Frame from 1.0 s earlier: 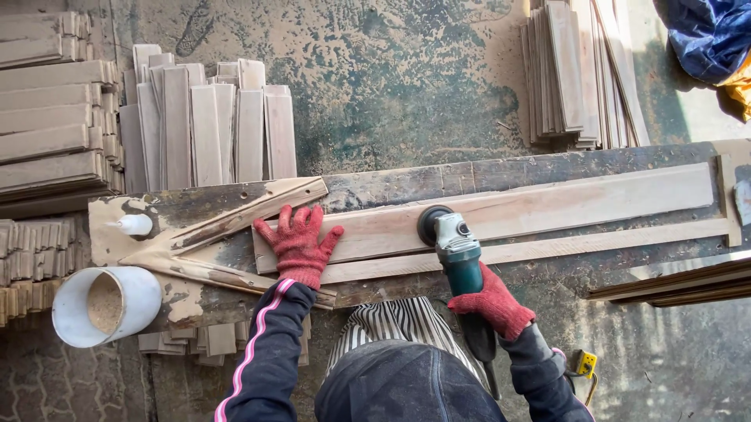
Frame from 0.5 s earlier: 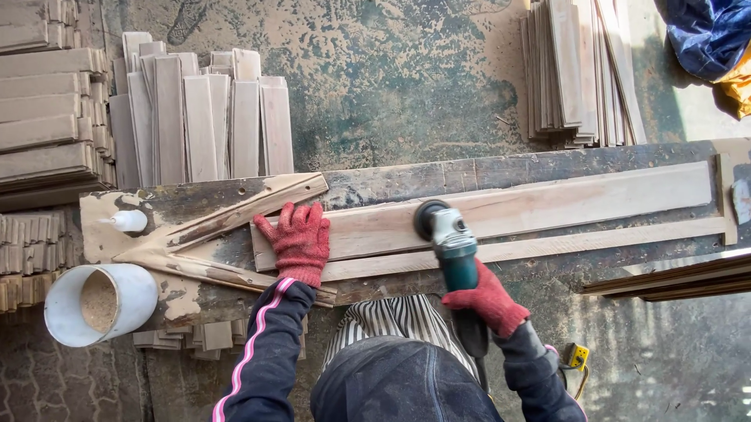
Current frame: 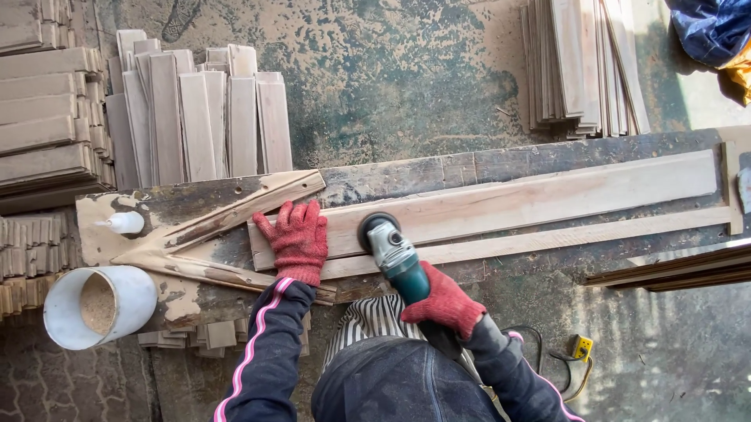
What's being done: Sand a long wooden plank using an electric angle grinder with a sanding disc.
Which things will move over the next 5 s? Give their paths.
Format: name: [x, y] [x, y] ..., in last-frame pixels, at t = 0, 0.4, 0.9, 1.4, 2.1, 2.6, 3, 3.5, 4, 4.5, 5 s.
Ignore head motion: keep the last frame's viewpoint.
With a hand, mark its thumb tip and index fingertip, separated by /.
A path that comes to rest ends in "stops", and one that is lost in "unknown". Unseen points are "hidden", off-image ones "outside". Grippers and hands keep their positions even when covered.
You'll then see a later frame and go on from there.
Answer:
teal and silver angle grinder: [406, 275] [462, 264] [386, 284] [400, 271] [539, 234] [427, 258] [521, 226] [520, 237] [396, 262] [472, 257] [384, 276]
left hand: [325, 215]/[317, 198] [324, 217]/[316, 200] [316, 216]/[314, 200] [317, 216]/[314, 197] [329, 216]/[323, 201] [324, 212]/[319, 199] [325, 217]/[321, 203] [326, 215]/[324, 201] [327, 228]/[314, 211] [492, 271]/[474, 250] [406, 277]/[392, 264]
right hand: [388, 322]/[395, 274] [435, 303]/[450, 267] [378, 334]/[384, 284] [378, 317]/[393, 276] [505, 257]/[520, 243] [414, 297]/[421, 257] [495, 250]/[507, 224] [492, 263]/[506, 241] [375, 304]/[387, 263] [452, 297]/[461, 269] [373, 321]/[379, 280]

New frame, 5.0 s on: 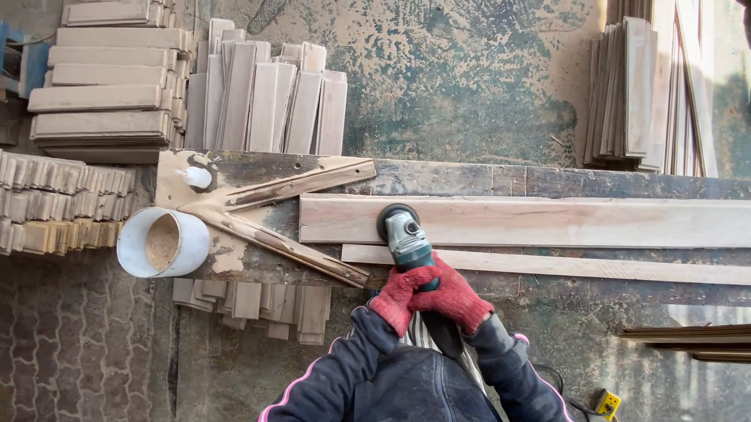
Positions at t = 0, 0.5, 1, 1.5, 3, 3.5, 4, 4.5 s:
teal and silver angle grinder: [417, 265] [472, 265] [597, 267] [542, 253] [606, 262] [467, 270] [439, 286] [684, 421]
left hand: [437, 270]/[425, 258] [493, 272]/[488, 265] [627, 272]/[613, 263] [568, 258]/[556, 251] [640, 267]/[620, 259] [487, 277]/[481, 270] [407, 284]/[424, 264] outside/[687, 404]
right hand: [400, 302]/[411, 267] [470, 316]/[469, 280] [588, 310]/[581, 288] [539, 300]/[533, 276] [598, 307]/[588, 285] [467, 320]/[465, 291] [456, 341]/[429, 298] outside/[656, 418]

